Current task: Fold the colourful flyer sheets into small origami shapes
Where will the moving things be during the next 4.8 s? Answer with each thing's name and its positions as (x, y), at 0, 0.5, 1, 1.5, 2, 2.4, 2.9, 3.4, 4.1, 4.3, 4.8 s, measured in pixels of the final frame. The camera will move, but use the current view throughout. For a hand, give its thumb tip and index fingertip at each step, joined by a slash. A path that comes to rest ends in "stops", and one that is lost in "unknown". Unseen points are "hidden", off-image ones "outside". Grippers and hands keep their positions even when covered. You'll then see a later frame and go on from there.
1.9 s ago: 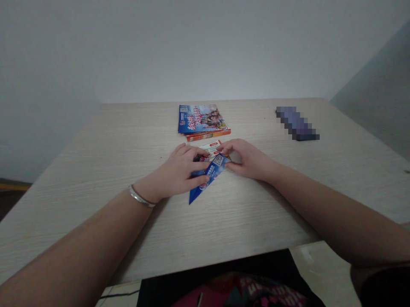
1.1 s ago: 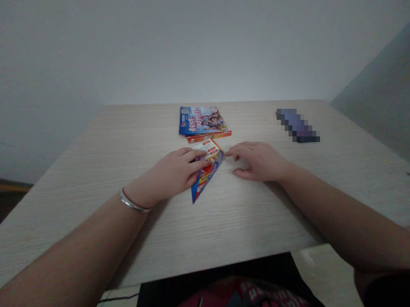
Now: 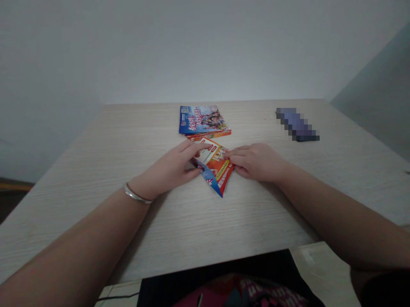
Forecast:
colourful folded flyer sheet: (213, 163) (213, 152) (209, 153) (213, 154) (215, 155) (210, 149) (211, 156) (210, 154) (205, 154) stops
left hand: (201, 167)/(211, 149) (198, 165)/(194, 168) (201, 158)/(192, 147) (198, 164)/(204, 147) (191, 165)/(200, 152) (197, 161)/(197, 158) (192, 164)/(202, 162) (201, 185)/(205, 161) (203, 178)/(205, 168) (201, 173)/(203, 169) (195, 160)/(189, 167)
right hand: (235, 166)/(228, 165) (236, 159)/(235, 159) (220, 160)/(223, 147) (235, 162)/(232, 153) (241, 160)/(239, 153) (235, 160)/(230, 154) (230, 170)/(230, 161) (231, 170)/(230, 162) (229, 164)/(229, 167) (229, 164)/(231, 169) (224, 163)/(215, 155)

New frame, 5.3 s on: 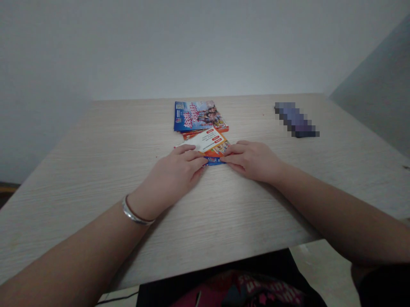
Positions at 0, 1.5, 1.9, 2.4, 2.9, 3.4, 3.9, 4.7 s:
colourful folded flyer sheet: (207, 147) (204, 147) (200, 145) stops
left hand: (205, 168)/(205, 165) (198, 169)/(203, 165) (197, 167)/(195, 167) (206, 174)/(206, 162) (208, 177)/(205, 161) (207, 176)/(212, 158) stops
right hand: (227, 162)/(222, 164) (228, 160)/(224, 161) (226, 161)/(218, 158) (227, 162)/(221, 164) (225, 161)/(220, 163) (229, 159)/(219, 158) (234, 161)/(222, 162) (245, 155)/(236, 159)

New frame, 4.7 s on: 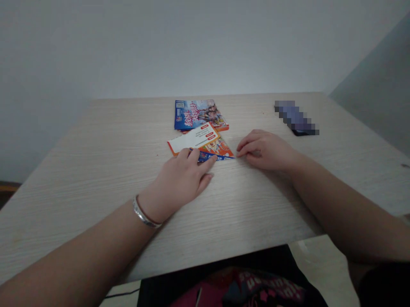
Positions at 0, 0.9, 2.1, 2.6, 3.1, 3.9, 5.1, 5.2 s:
colourful folded flyer sheet: (201, 143) (203, 143) (206, 145) (210, 145) (206, 147) (202, 148) (205, 148) (206, 148)
left hand: (211, 174)/(214, 159) (214, 175)/(217, 159) (200, 174)/(207, 165) (187, 168)/(197, 166) (184, 162)/(178, 166) (210, 165)/(204, 165) (206, 160)/(199, 164) (205, 158)/(200, 159)
right hand: (245, 155)/(236, 159) (233, 161)/(228, 164) (239, 164)/(230, 166) (242, 162)/(235, 165) (238, 163)/(232, 165) (223, 161)/(218, 159) (230, 157)/(231, 159) (227, 159)/(229, 160)

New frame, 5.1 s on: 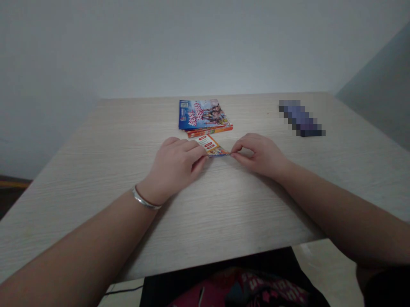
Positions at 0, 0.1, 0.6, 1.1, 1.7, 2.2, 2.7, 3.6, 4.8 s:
colourful folded flyer sheet: (207, 146) (208, 146) (209, 142) (216, 147) (219, 148) (224, 152) (224, 154) (233, 153) (238, 152)
left hand: (208, 157)/(202, 161) (207, 155)/(202, 156) (216, 161)/(214, 163) (203, 161)/(201, 163) (195, 158)/(194, 160) (213, 165)/(217, 158) (212, 170)/(215, 154) (218, 176)/(222, 154) (217, 186)/(224, 162)
right hand: (233, 155)/(233, 156) (230, 156)/(231, 158) (226, 163)/(227, 167) (241, 165)/(244, 165) (255, 162)/(261, 160) (242, 161)/(234, 165) (242, 176)/(230, 157) (241, 151)/(243, 154) (245, 153)/(251, 154)

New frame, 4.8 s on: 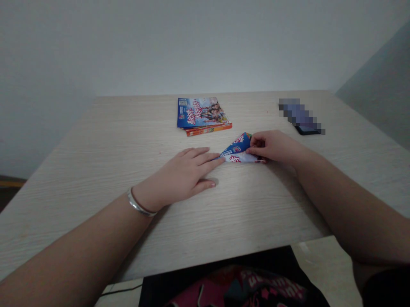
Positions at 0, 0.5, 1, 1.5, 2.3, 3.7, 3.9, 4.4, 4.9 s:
colourful folded flyer sheet: (240, 151) (233, 146) stops
left hand: (218, 186)/(224, 161) (220, 187)/(226, 159) (218, 189)/(223, 161) (220, 188)/(224, 159) (218, 191)/(225, 164) (216, 179)/(221, 165) (216, 181)/(221, 167) (215, 180)/(220, 168) (216, 179)/(219, 171)
right hand: (246, 151)/(252, 153) (230, 154)/(234, 154) (228, 153)/(231, 153) (226, 153)/(231, 152) (228, 155)/(232, 154) stops

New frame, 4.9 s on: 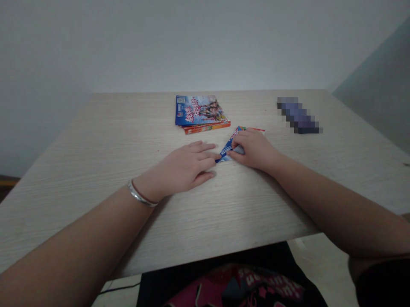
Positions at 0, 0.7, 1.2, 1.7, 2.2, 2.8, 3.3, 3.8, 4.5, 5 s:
colourful folded flyer sheet: (230, 146) (229, 139) (229, 139) (229, 139) (229, 138) (230, 138) (231, 138) (231, 139) (225, 138) (227, 140)
left hand: (214, 176)/(217, 168) (219, 184)/(223, 165) (219, 185)/(223, 165) (219, 184)/(222, 166) (219, 185)/(222, 166) (219, 184)/(223, 166) (219, 184)/(223, 166) (220, 184)/(223, 166) (227, 181)/(227, 160) (218, 188)/(220, 169)
right hand: (227, 152)/(232, 151) (228, 146)/(231, 125) (233, 140)/(236, 130) (234, 138)/(239, 133) (227, 151)/(241, 139) (238, 145)/(249, 138) (244, 141)/(252, 137) (253, 138)/(257, 136) (228, 145)/(231, 143) (231, 145)/(234, 143)

